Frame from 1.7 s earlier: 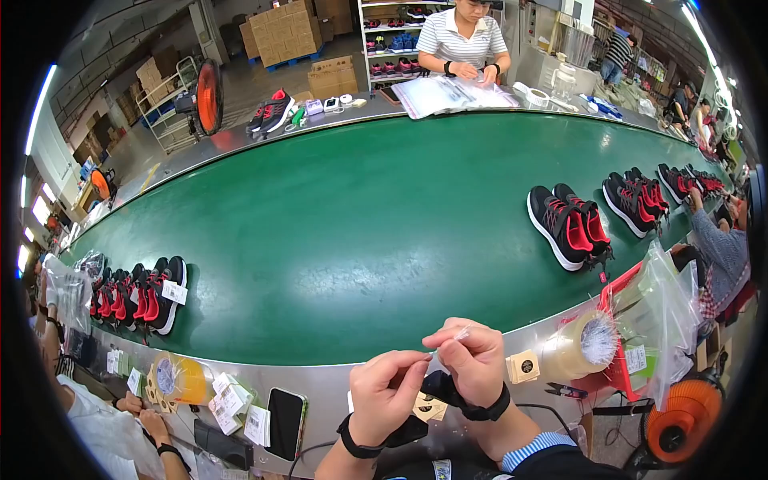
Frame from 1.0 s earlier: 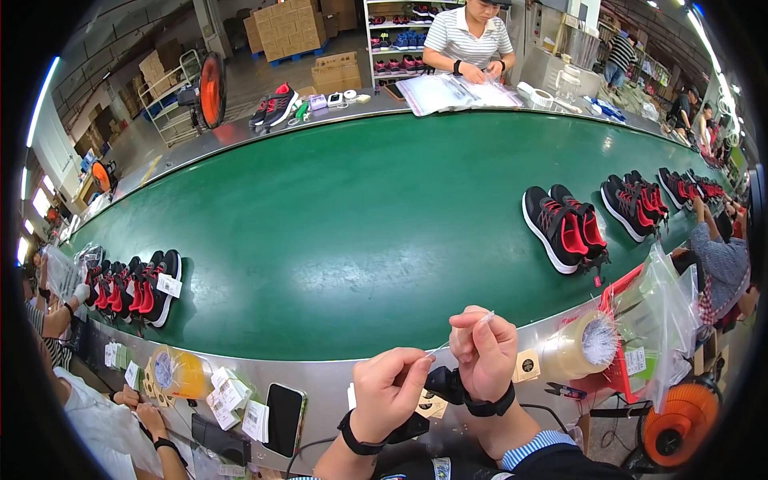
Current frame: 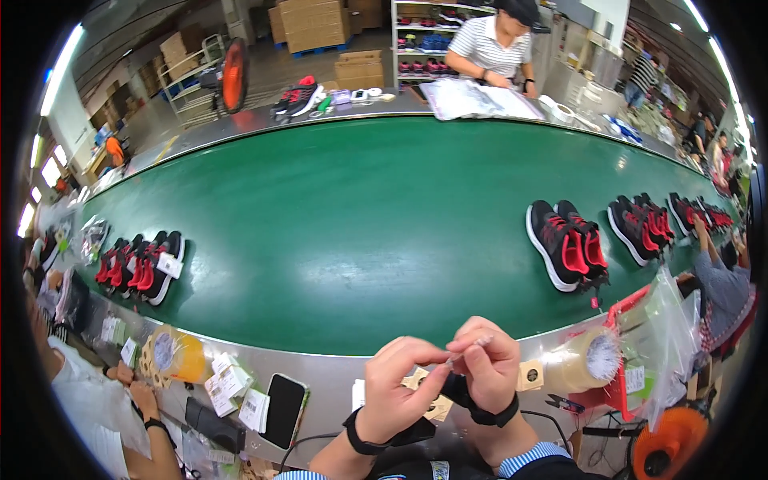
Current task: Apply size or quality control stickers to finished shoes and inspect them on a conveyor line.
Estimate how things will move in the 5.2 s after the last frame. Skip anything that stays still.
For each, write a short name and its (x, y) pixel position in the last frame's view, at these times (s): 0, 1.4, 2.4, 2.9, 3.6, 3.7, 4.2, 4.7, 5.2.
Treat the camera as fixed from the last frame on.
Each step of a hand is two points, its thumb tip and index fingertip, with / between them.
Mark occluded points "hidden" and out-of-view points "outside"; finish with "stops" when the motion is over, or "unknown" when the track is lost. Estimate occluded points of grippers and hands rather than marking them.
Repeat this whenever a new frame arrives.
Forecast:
clear plastic tag fasteners: (466, 352) (468, 352) (467, 348) (489, 335) (482, 364) (474, 368) hidden hidden hidden
left hand: (445, 367)/(445, 354) (452, 357)/(444, 359) (456, 355)/(445, 321) (469, 352)/(463, 352) (446, 395)/(438, 391) (445, 397)/(439, 386) (340, 429)/(334, 414) (268, 423)/(254, 407) (254, 416)/(249, 408)
right hand: (467, 346)/(448, 348) (492, 339)/(470, 344) (486, 338)/(468, 339) (533, 313)/(507, 312) (515, 330)/(492, 335) (492, 359)/(468, 358) (461, 408)/(439, 401) (432, 436)/(418, 435) (321, 469)/(316, 455)

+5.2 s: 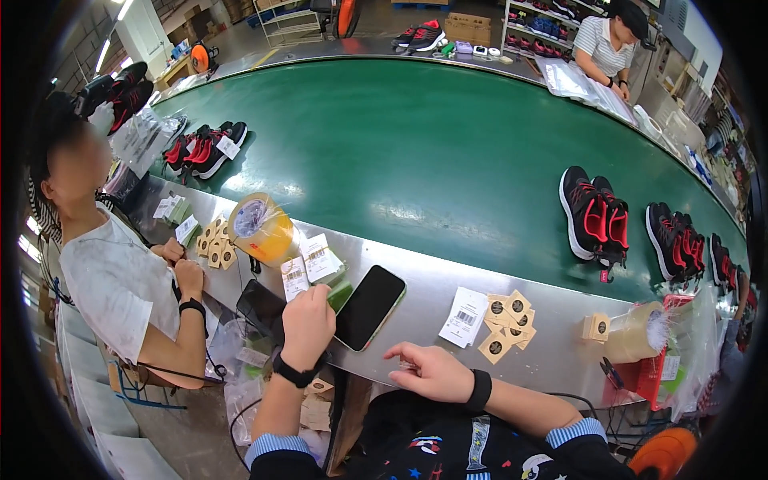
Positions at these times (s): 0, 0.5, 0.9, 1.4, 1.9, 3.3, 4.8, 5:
stack of green-backed barcode tags: (335, 296) (394, 360) (414, 348) (385, 347) (412, 353) (430, 380) (385, 310) (300, 282)
yellow rubber band: hidden (321, 299) (321, 299) (321, 299) (321, 299) (397, 356) (376, 310) (297, 280)
left hand: (327, 309)/(326, 298) (393, 371)/(394, 356) (407, 397)/(396, 344) (370, 349)/(372, 334) (370, 341)/(375, 331) (386, 355)/(384, 351) (363, 317)/(353, 283) (283, 279)/(274, 255)
right hand: (395, 374)/(391, 359) (395, 368)/(398, 348) (393, 378)/(399, 369) (387, 386)/(377, 352) (419, 376)/(409, 346) (435, 392)/(412, 353) (476, 360)/(474, 347) (526, 327)/(528, 315)

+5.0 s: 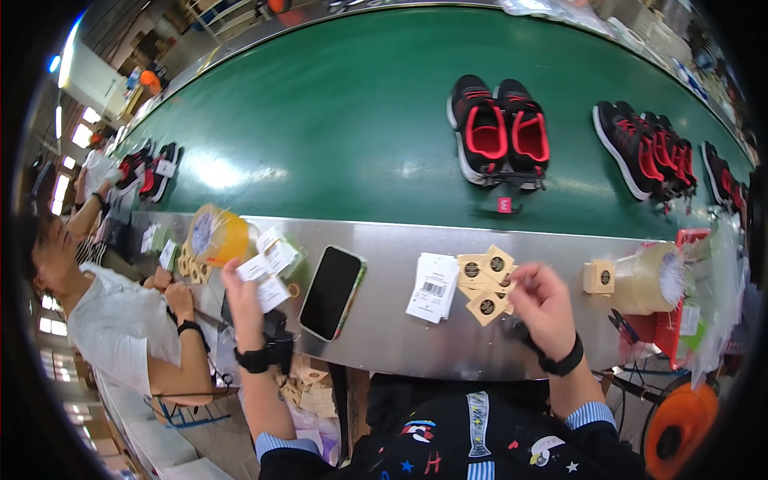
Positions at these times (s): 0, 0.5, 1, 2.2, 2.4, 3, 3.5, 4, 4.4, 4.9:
stack of green-backed barcode tags: (264, 283) (280, 264) (288, 263) stops
white barcode tag: hidden hidden (425, 282) (477, 318) (481, 300) (480, 284) (482, 305) hidden hidden hidden
brown card tag with black seal: (497, 264) (494, 263) (464, 274) (489, 292) (489, 280) (481, 289) (484, 305) hidden hidden hidden
pair of black and red sneakers: (626, 150) (626, 150) (626, 150) (626, 150) (626, 150) (626, 150) (626, 150) (626, 150) (626, 150) (608, 145)
left hand: (251, 282)/(238, 261) (287, 289)/(274, 260) (410, 310)/(419, 261) (468, 297)/(464, 296) (471, 288)/(469, 284) (465, 284)/(463, 275) (478, 295)/(479, 284) (474, 264)/(473, 262) (610, 181)/(605, 142) (613, 188)/(597, 163)
right hand: (506, 297)/(507, 282) (494, 280)/(511, 256) (485, 275)/(490, 262) (493, 283)/(485, 274) (514, 274)/(502, 264) (505, 289)/(507, 283) (496, 283)/(494, 262) (485, 278)/(483, 282) (537, 264)/(532, 268) (567, 261)/(563, 263)

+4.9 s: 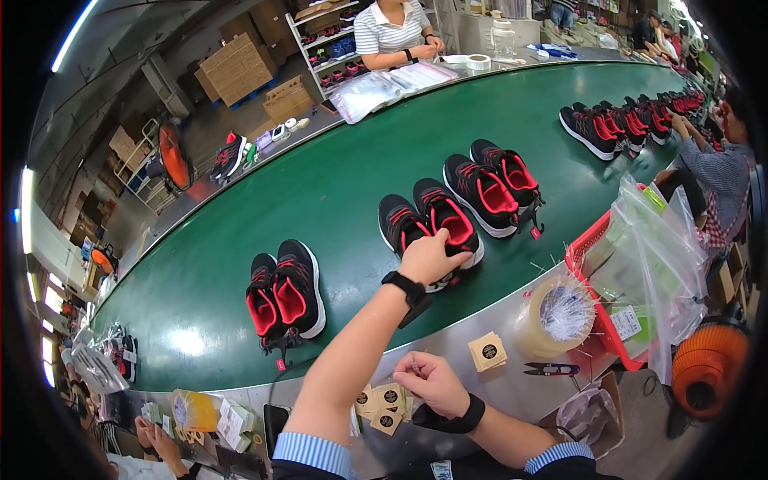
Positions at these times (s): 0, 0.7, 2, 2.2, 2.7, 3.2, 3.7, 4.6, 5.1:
white barcode tag: hidden hidden hidden hidden hidden hidden (312, 273) (272, 306) (272, 306)
pair of black and red sneakers: (430, 228) (327, 291) (301, 308) stops
left hand: (465, 257)/(442, 242) (348, 325)/(332, 304) (334, 264)/(331, 266) (329, 268)/(327, 270) (311, 259)/(313, 259) (311, 281)/(308, 267) (302, 288)/(298, 282) (315, 416)/(303, 396) (299, 406)/(300, 398)
right hand: (397, 375)/(396, 377) (355, 239)/(357, 241) (342, 267)/(344, 267) (337, 268)/(339, 267) (321, 261)/(325, 260) (316, 271)/(320, 274) (303, 284)/(307, 287) (349, 421)/(343, 400) (350, 407)/(356, 398)

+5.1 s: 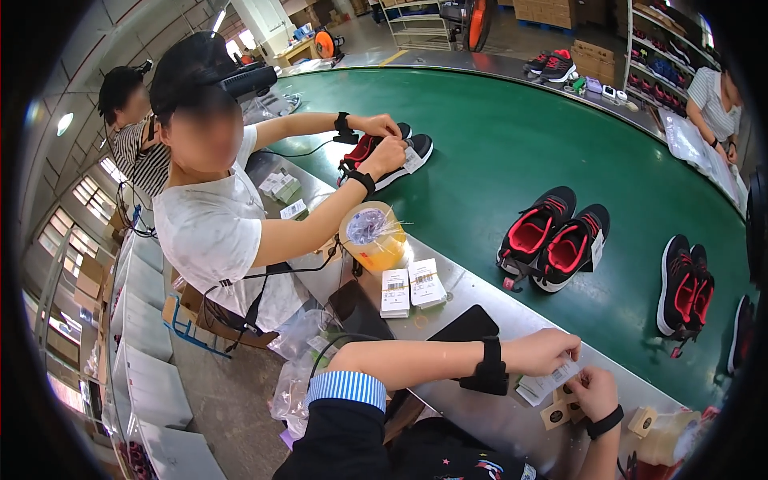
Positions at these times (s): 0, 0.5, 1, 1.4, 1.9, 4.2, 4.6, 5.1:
white barcode tag: (552, 378) (554, 386) (544, 356) (546, 348) (558, 343) hidden (616, 257) (612, 264)
brown card tag with black seal: (571, 389) (571, 403) (558, 335) (547, 351) (558, 347) hidden hidden hidden
left hand: (562, 359)/(571, 353) (564, 371)/(572, 365) (548, 336)/(552, 325) (545, 339)/(546, 326) (552, 349)/(555, 338) (609, 251)/(605, 246) (614, 230)/(611, 232) (608, 250)/(620, 235)
right hand: (571, 385)/(583, 383) (573, 402)/(577, 383) (563, 339)/(563, 338) (585, 340)/(582, 330) (566, 354)/(574, 339) (615, 253)/(614, 256) (624, 250)/(622, 244) (611, 246)/(611, 246)

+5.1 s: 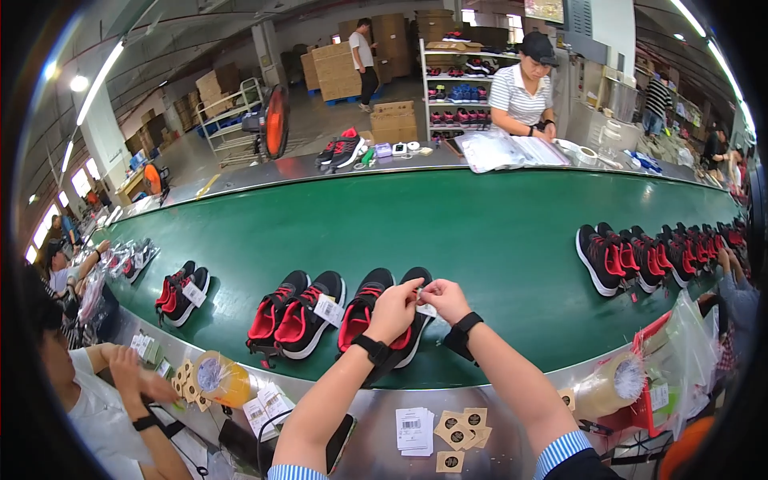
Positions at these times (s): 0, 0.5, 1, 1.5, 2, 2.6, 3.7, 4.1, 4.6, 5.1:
clear plastic tag fasteners: hidden hidden hidden hidden (560, 472) outside (530, 449) hidden hidden hidden
white barcode tag: (413, 428) (413, 428) (413, 428) (413, 428) (413, 428) (413, 428) (413, 428) (413, 428) (443, 425) (451, 424)
brown card tag with black seal: hidden hidden hidden hidden hidden hidden (481, 429) (481, 429) (485, 433) (500, 416)
left hand: (413, 300)/(419, 282) (403, 308)/(407, 282) (458, 350)/(457, 330) (498, 439)/(512, 427) outside outside (486, 471)/(505, 462) (429, 440)/(425, 408) (440, 430)/(438, 408) (445, 418)/(448, 414)
right hand: (419, 293)/(421, 292) (402, 304)/(406, 305) (466, 319)/(460, 338) (558, 396)/(551, 416) (609, 424)/(596, 445) (571, 463)/(554, 471) (550, 418)/(544, 408) (488, 437)/(486, 416) (489, 430)/(489, 419) (508, 414)/(508, 417)

